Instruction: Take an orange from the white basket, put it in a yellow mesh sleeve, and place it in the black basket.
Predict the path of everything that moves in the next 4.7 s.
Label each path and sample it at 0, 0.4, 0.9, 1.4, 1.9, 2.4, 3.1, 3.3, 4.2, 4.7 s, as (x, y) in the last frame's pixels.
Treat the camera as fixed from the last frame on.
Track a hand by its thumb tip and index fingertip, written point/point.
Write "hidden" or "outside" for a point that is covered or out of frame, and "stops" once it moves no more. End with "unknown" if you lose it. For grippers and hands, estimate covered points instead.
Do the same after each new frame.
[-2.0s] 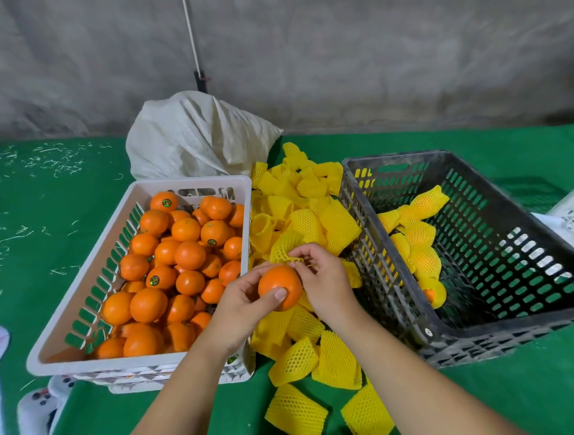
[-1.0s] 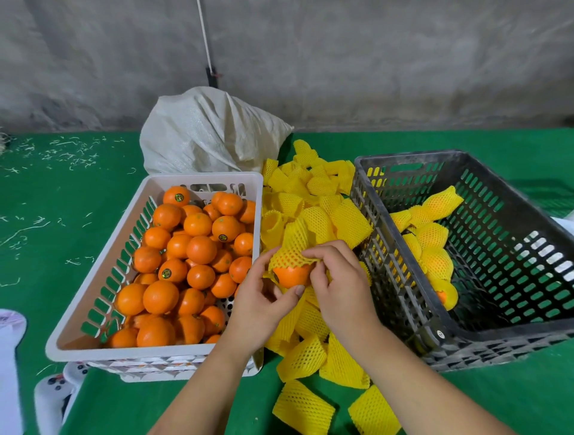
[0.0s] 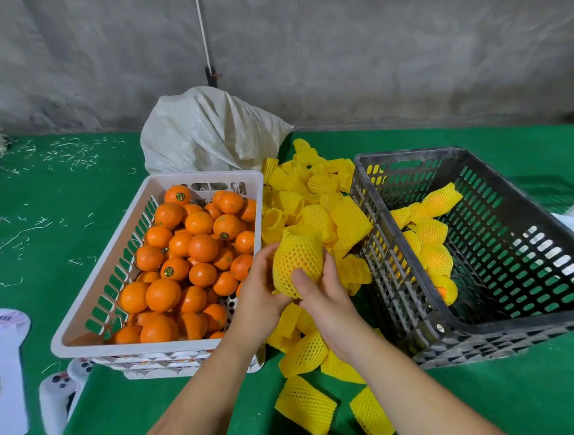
orange: (298, 266) (319, 258) (329, 254) (297, 260) (290, 264) (306, 269) (454, 233) (453, 220) stops
yellow mesh sleeve: (298, 261) (319, 254) (328, 249) (296, 260) (290, 263) (306, 268) (450, 233) (453, 220) stops
orange: (242, 266) (242, 266) (242, 266) (242, 266) (242, 266) (242, 266) (242, 266) (240, 262) (229, 239) (291, 275)
yellow mesh sleeve: hidden hidden hidden hidden hidden hidden (270, 261) (270, 261) (272, 263) (299, 242)
left hand: (305, 281)/(282, 242) (293, 278)/(294, 255) (308, 280)/(310, 274) (309, 276)/(300, 250) (313, 283)/(284, 245) (317, 287)/(306, 251) (253, 277)/(240, 248) (249, 282)/(242, 253) (247, 239)/(221, 226) (295, 284)/(300, 266)
right hand: (289, 274)/(309, 241) (312, 263)/(319, 244) (331, 253)/(345, 232) (324, 263)/(324, 238) (317, 262)/(313, 249) (333, 241)/(332, 239) (369, 242)/(393, 196) (353, 256)/(354, 217) (277, 269)/(274, 253) (307, 256)/(298, 244)

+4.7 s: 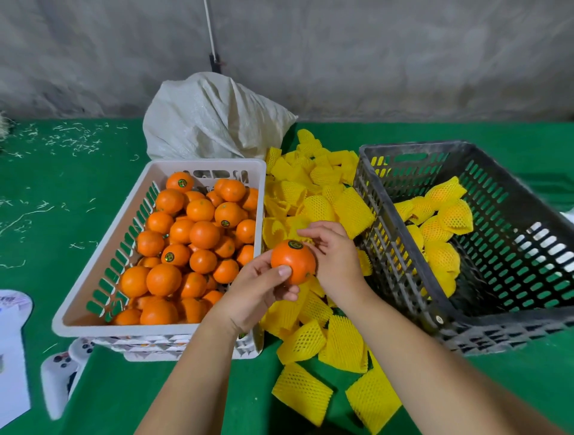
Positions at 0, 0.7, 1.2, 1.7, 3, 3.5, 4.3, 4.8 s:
orange: (292, 262) (291, 256) (291, 263) (318, 271) (448, 207) (413, 208) stops
yellow mesh sleeve: (300, 231) (296, 234) (298, 247) (321, 254) (447, 200) (413, 206) stops
orange: (226, 271) (226, 271) (226, 271) (226, 271) (226, 271) (227, 269) (230, 266) (206, 229)
yellow mesh sleeve: (353, 212) (353, 212) (353, 212) (353, 212) (353, 212) (353, 212) (343, 202) (346, 213)
left hand: (296, 270)/(301, 254) (304, 268)/(285, 233) (301, 263)/(289, 245) (338, 279)/(309, 249) (233, 272)/(224, 246) unknown
right hand: (308, 245)/(300, 232) (313, 255)/(302, 238) (316, 279)/(315, 238) (355, 270)/(344, 258) (418, 212)/(476, 192) (373, 245)/(383, 201) (355, 224)/(349, 211) (348, 206)/(350, 200)

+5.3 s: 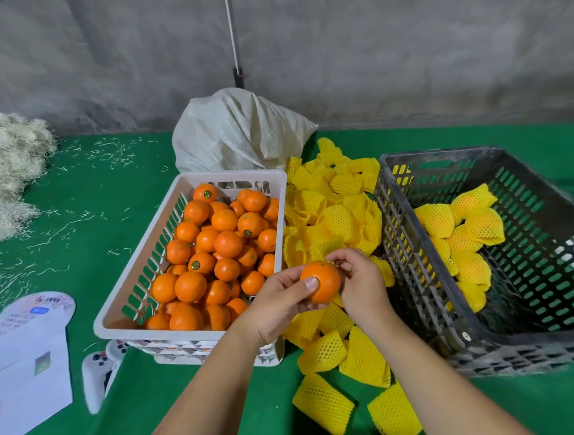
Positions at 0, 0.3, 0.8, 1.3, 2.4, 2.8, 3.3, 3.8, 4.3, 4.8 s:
orange: (320, 282) (310, 271) (314, 267) (311, 274) (300, 262) (345, 259) (401, 264) (455, 269) stops
yellow mesh sleeve: (327, 250) (323, 239) (321, 245) (312, 260) (301, 257) (346, 256) (464, 238) (453, 266) stops
orange: (253, 283) (253, 283) (253, 283) (253, 283) (253, 283) (253, 283) hidden hidden hidden (301, 256)
yellow mesh sleeve: (340, 222) (340, 222) (340, 222) (340, 222) (340, 222) (340, 222) (340, 222) (340, 222) (339, 216) (338, 256)
left hand: (324, 278)/(329, 268) (324, 273)/(300, 243) (326, 278)/(308, 248) (325, 281)/(303, 245) (310, 282)/(286, 237) (319, 289)/(322, 255) (284, 272)/(274, 250) (270, 297)/(269, 262) (263, 288)/(265, 260) (306, 257)/(298, 241)
right hand: (332, 274)/(325, 262) (334, 262)/(330, 254) (336, 264)/(325, 246) (337, 275)/(326, 247) (337, 264)/(337, 256) (335, 275)/(364, 237) (394, 235)/(444, 191) (347, 258)/(347, 225) (350, 242)/(342, 227) (349, 256)/(355, 231)

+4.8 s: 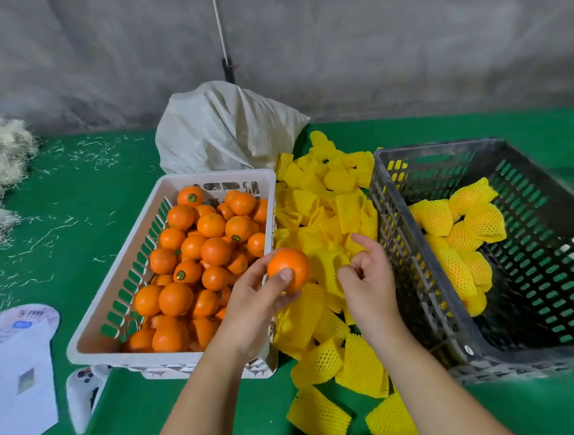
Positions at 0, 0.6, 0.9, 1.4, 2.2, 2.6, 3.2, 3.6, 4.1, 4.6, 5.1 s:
orange: (289, 269) (300, 301) (284, 294) (288, 288) (293, 284) (325, 282) hidden hidden hidden hidden hidden
yellow mesh sleeve: (330, 266) (316, 260) (306, 272) (300, 269) (293, 278) (325, 272) hidden hidden hidden hidden hidden
yellow mesh sleeve: (330, 264) (330, 264) (330, 264) (330, 264) (330, 264) (330, 264) (330, 264) (330, 264) (322, 281) (321, 311) (312, 294)
left hand: (293, 273)/(286, 252) (303, 300)/(295, 273) (296, 291)/(283, 262) (295, 302)/(288, 277) (301, 312)/(278, 272) (303, 307)/(278, 263) (263, 276)/(267, 261) (269, 291)/(260, 254) (248, 296)/(252, 262) (243, 289)/(252, 266) (252, 275)/(254, 260)
right hand: (341, 266)/(347, 238) (325, 277)/(321, 272) (303, 303)/(296, 292) (295, 318)/(278, 296) (307, 301)/(320, 263) (301, 291)/(345, 245) (392, 229)/(440, 184) (323, 302)/(317, 288) (330, 287)/(322, 283) (327, 315)/(321, 312) (329, 289)/(319, 279)

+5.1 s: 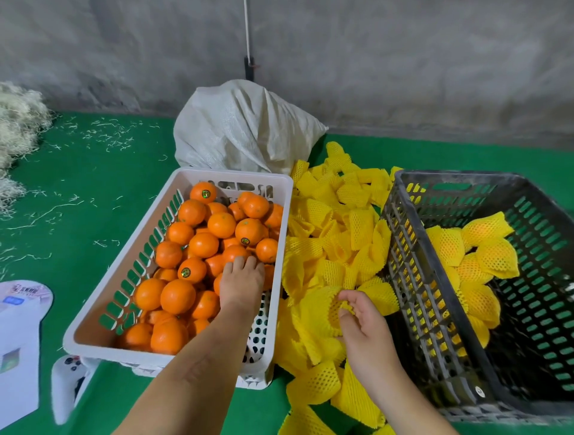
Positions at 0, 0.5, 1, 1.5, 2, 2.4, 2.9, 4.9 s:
orange: (236, 256) (287, 278) (303, 315) (303, 307) (301, 310) (278, 306) (291, 304) (463, 261)
yellow mesh sleeve: (323, 310) (324, 286) (312, 271) (308, 275) (306, 282) (287, 277) (298, 280) (470, 263)
left hand: (258, 281)/(262, 266) (270, 272)/(282, 265) (294, 306)/(301, 285) (290, 297)/(284, 280) (311, 320)/(297, 285) (281, 290)/(276, 283) (294, 303)/(293, 275) (266, 319)/(269, 291)
right hand: (341, 308)/(333, 297) (325, 293)/(344, 281) (320, 271)/(329, 271) (326, 291)/(321, 284) (326, 292)/(321, 281) (289, 324)/(301, 281) (322, 309)/(315, 293) (363, 310)/(371, 272)

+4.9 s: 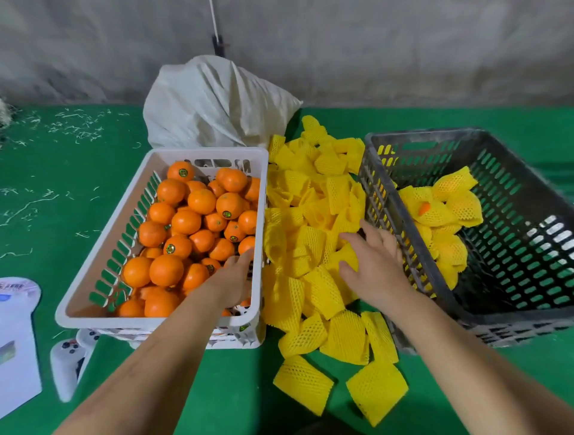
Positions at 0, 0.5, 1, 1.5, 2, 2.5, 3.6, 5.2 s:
orange: (427, 209) (439, 230) stops
yellow mesh sleeve: (434, 212) (440, 224) stops
orange: hidden hidden (244, 295) (296, 275) (287, 265) (262, 257) (275, 261) (375, 212)
yellow mesh sleeve: (343, 269) (307, 266) (307, 277) (318, 247) (293, 235) (273, 241) (274, 245) (374, 207)
right hand: (339, 261)/(345, 227) (312, 272)/(319, 243) (329, 271)/(318, 266) (323, 243)/(331, 241) (310, 252)/(307, 244) (290, 277)/(287, 267) (299, 268)/(299, 252) (341, 225)/(393, 191)

